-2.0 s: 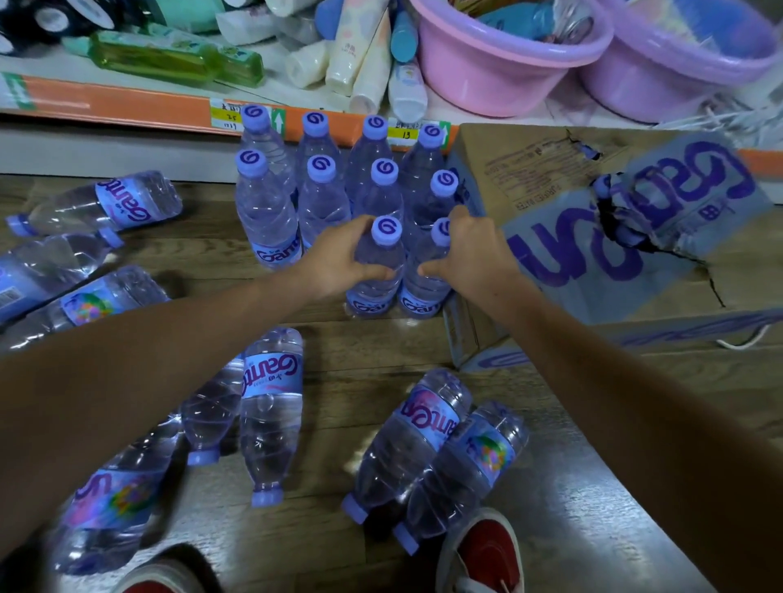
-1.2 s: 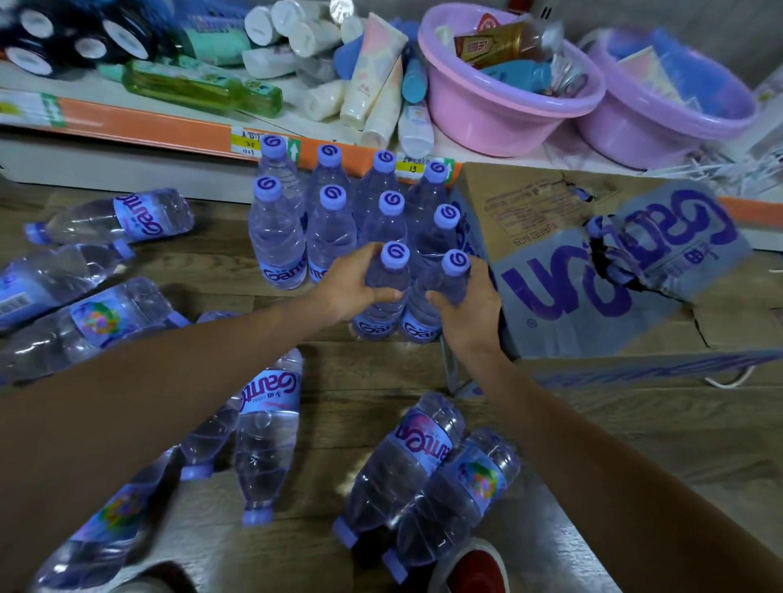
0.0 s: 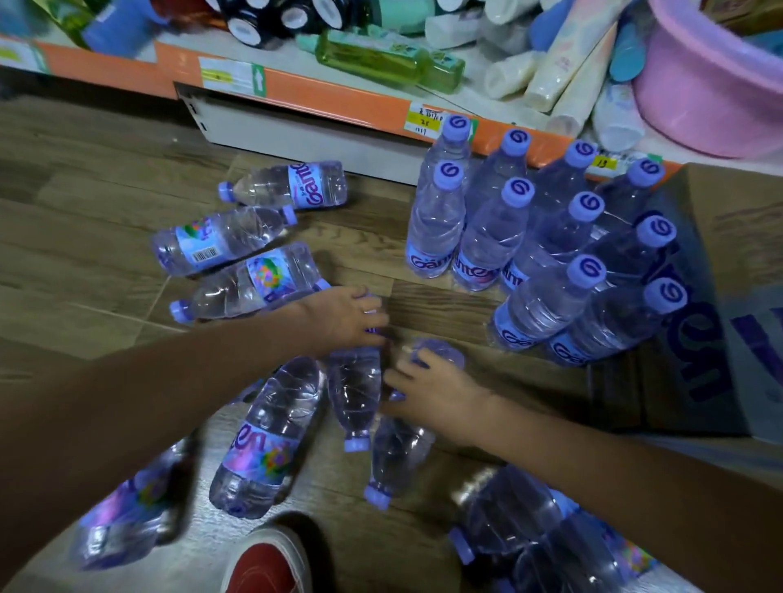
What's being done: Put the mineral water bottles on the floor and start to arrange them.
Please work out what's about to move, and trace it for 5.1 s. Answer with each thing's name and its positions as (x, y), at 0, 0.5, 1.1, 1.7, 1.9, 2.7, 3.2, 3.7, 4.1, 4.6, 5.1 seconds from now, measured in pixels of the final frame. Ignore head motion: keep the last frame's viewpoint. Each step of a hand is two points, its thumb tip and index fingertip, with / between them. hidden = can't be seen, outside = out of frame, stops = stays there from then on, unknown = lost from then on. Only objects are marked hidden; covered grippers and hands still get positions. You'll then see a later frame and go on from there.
clear water bottle with blue cap: (355, 373) (351, 351) (332, 358) (402, 261) (421, 271) (429, 272) (428, 265) stops
clear water bottle with blue cap: (410, 422) (457, 381) (460, 408) (476, 284) (476, 284) (483, 289) (493, 273) stops
clear water bottle with blue cap: (514, 511) (514, 511) (514, 511) (514, 511) (514, 511) (514, 511) (533, 496) (498, 456) (500, 369) (540, 384) (540, 365)
clear water bottle with blue cap: (581, 559) (581, 559) (581, 559) (581, 559) (581, 559) (581, 559) (585, 558) (582, 549) (610, 435) (604, 386) (605, 385)
left hand: (333, 357)/(386, 336) (332, 368)/(378, 325) (324, 398)/(366, 379) (431, 265)/(414, 212) (459, 286)/(448, 225) (454, 294)/(407, 231) (550, 549)/(512, 469) (469, 478)/(478, 431) (491, 341)/(512, 335) (568, 390)/(607, 342) (557, 389)/(545, 321)
right hand: (434, 440)/(409, 428) (453, 404)/(449, 355) (430, 417)/(402, 379) (471, 296)/(504, 249) (473, 296)/(497, 245) (494, 288)/(493, 223) outside/(558, 583) outside/(535, 567) (586, 429)/(617, 386) (594, 383)/(623, 350) (582, 378)/(631, 354)

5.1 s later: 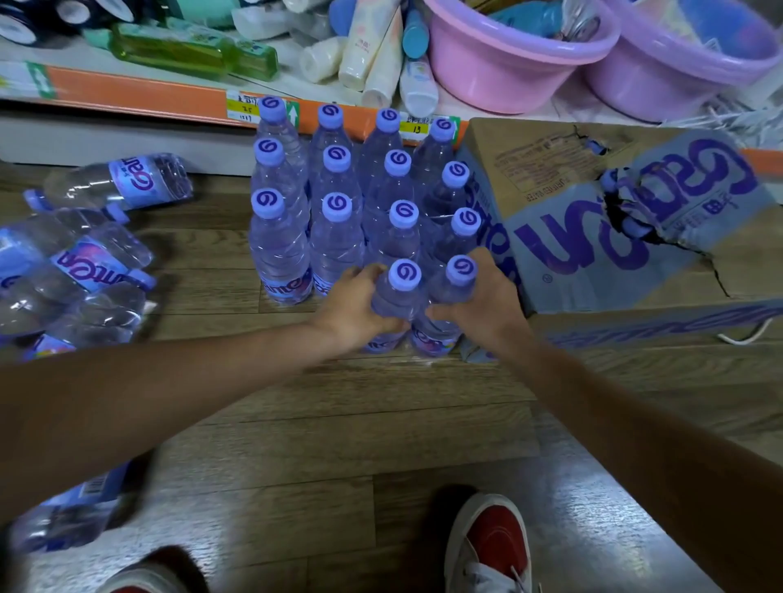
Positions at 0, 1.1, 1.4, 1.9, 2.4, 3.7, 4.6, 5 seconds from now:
clear water bottle with blue cap: (443, 307) (428, 315) stops
clear water bottle with blue cap: (92, 324) (92, 324) (92, 324) (96, 356) (210, 316) (270, 304) stops
clear water bottle with blue cap: (71, 507) (71, 507) (71, 507) (105, 461) (266, 301) (331, 301) (337, 295) (337, 295)
left hand: (410, 322)/(392, 269) (109, 270)/(91, 283) (80, 326)/(59, 344) (143, 345)/(114, 325) (226, 343)/(230, 283) (288, 308)/(266, 276) outside outside
right hand: (426, 308)/(455, 276) (208, 288)/(199, 264) (85, 383)/(125, 382) (87, 418)/(115, 400) (270, 322)/(271, 261) (327, 307)/(348, 258) (82, 223)/(104, 188) (14, 326)/(7, 289)

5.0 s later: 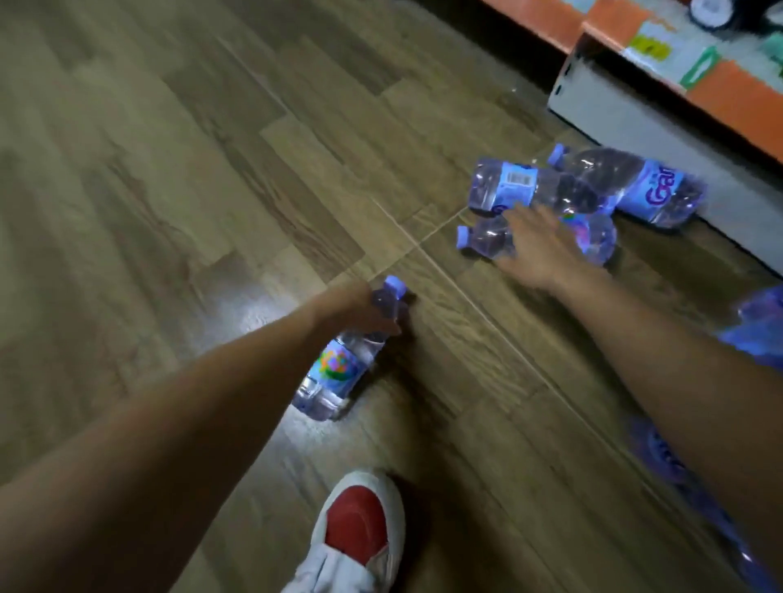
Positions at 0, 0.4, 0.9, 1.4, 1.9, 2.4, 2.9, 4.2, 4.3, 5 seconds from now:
clear water bottle with blue cap: (349, 352) (365, 358) (631, 281) (771, 246) outside outside outside outside stops
clear water bottle with blue cap: (538, 238) (553, 252) (732, 201) outside outside outside outside outside stops
clear water bottle with blue cap: (538, 190) (538, 190) (538, 190) (538, 190) (538, 190) (538, 190) (538, 190) (535, 242) (531, 250) (527, 253)
clear water bottle with blue cap: (628, 186) (628, 186) (628, 186) (628, 186) (628, 186) (628, 186) (628, 186) (614, 185) (612, 194) (670, 229)
left hand: (399, 324)/(384, 320) (410, 324)/(386, 311) (686, 268)/(635, 246) outside outside outside outside (551, 269)/(556, 219) (567, 278)/(571, 233) (571, 279)/(585, 242)
right hand: (493, 251)/(506, 218) (483, 268)/(488, 243) (732, 149)/(760, 143) outside outside outside outside (581, 188)/(616, 156) (575, 211)/(610, 171) (637, 238)/(677, 192)

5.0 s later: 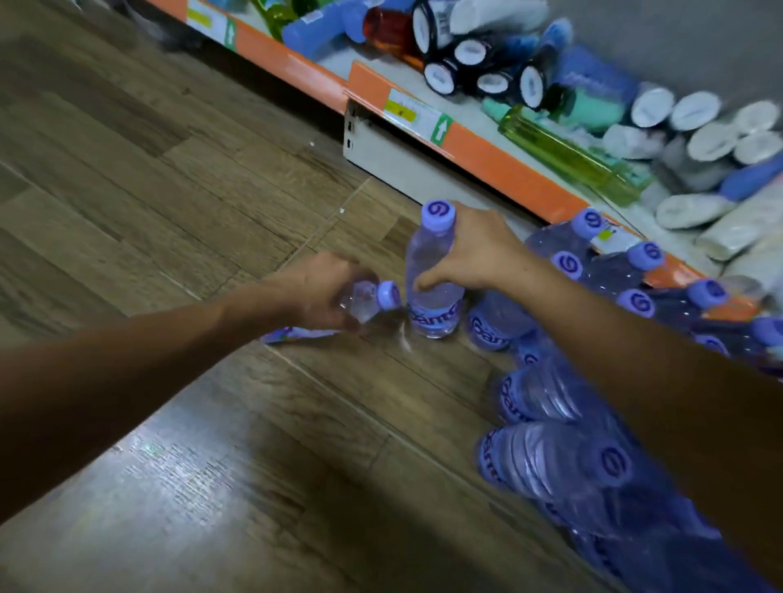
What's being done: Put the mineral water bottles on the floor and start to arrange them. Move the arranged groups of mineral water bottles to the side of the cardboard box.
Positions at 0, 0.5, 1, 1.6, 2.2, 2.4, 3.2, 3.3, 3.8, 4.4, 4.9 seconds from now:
clear water bottle with blue cap: (636, 556) (636, 556) (636, 556) (636, 556) (636, 556) (636, 556) (636, 556) (636, 556) (636, 556) (636, 556) (678, 575)
clear water bottle with blue cap: (330, 312) (423, 364) (435, 375) (461, 414) (480, 414) (472, 410) stops
clear water bottle with blue cap: (434, 271) (489, 377) (510, 384) (519, 367) (517, 337) stops
left hand: (369, 332)/(379, 290) (439, 381)/(437, 331) (485, 359)/(431, 325) (491, 441)/(487, 388) (526, 437)/(529, 388) (624, 364)/(575, 350) outside outside/(756, 576) outside outside outside
right hand: (412, 284)/(434, 237) (473, 375)/(521, 351) (495, 376)/(549, 357) (510, 376)/(547, 357) (510, 347)/(523, 299) (593, 300)/(599, 267) outside outside outside outside outside

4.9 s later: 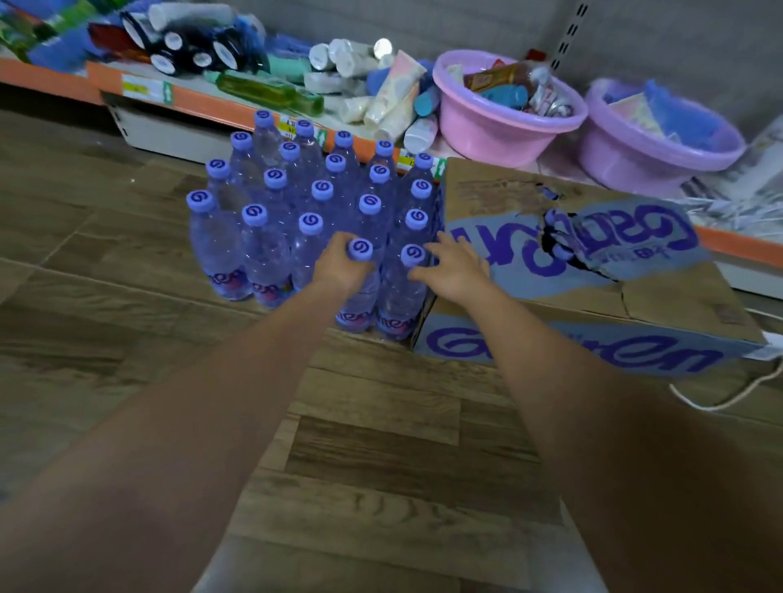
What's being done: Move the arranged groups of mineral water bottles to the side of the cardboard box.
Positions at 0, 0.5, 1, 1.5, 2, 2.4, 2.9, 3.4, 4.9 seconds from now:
clear water bottle with blue cap: (357, 287) (353, 309) (392, 344) (463, 354) (458, 355) (444, 348) stops
clear water bottle with blue cap: (401, 292) (396, 299) (452, 347) (514, 361) (510, 363) (499, 358) (502, 357) stops
clear water bottle with blue cap: (266, 256) (266, 256) (266, 256) (266, 256) (266, 256) (266, 256) (266, 256) (266, 256) (341, 255)
clear water bottle with blue cap: (308, 254) (308, 254) (308, 254) (308, 254) (308, 254) (308, 254) (308, 254) (308, 254) (427, 282)
left hand: (372, 262)/(365, 249) (372, 309)/(354, 284) (431, 321)/(409, 315) (503, 336)/(480, 334) (491, 377)/(470, 337) (472, 353)/(452, 331) (470, 350)/(446, 310) (276, 197)/(256, 175) (371, 255)/(361, 222)
right hand: (407, 270)/(420, 243) (389, 278)/(410, 254) (460, 325)/(474, 307) (519, 346)/(533, 327) (504, 357)/(534, 334) (491, 364)/(510, 328) (507, 355)/(510, 329) (335, 217)/(342, 202) (410, 294)/(430, 220)

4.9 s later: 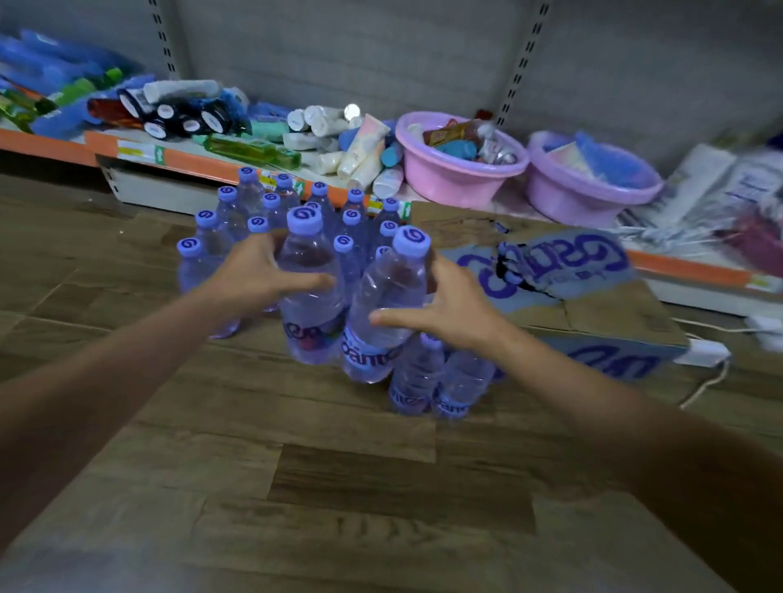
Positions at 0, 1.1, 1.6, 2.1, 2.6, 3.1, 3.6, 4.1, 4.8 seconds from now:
clear water bottle with blue cap: (376, 290) (376, 290) (376, 290) (376, 290) (376, 290) (376, 290) (370, 291) (351, 302) (758, 370)
clear water bottle with blue cap: (311, 287) (537, 387) (527, 384) (528, 383) (533, 370) stops
clear water bottle with blue cap: (384, 306) (574, 389) (566, 389) (566, 389) (575, 374) stops
clear water bottle with blue cap: (204, 284) (204, 284) (204, 284) (204, 284) (204, 284) (204, 284) (208, 293) (202, 318) (591, 365)
left hand: (336, 286)/(327, 258) (561, 388)/(528, 360) (549, 384)/(514, 353) (543, 386)/(510, 359) (584, 370)/(535, 306) (263, 189)/(224, 164) (224, 272)/(186, 260) (213, 299)/(180, 291) (701, 357)/(656, 328)
right hand: (368, 315)/(384, 255) (570, 403)/(579, 359) (564, 404)/(568, 357) (565, 398)/(577, 362) (580, 391)/(617, 358) (378, 278)/(381, 256) (349, 273)/(395, 262) (333, 295)/(365, 273) (755, 372)/outside

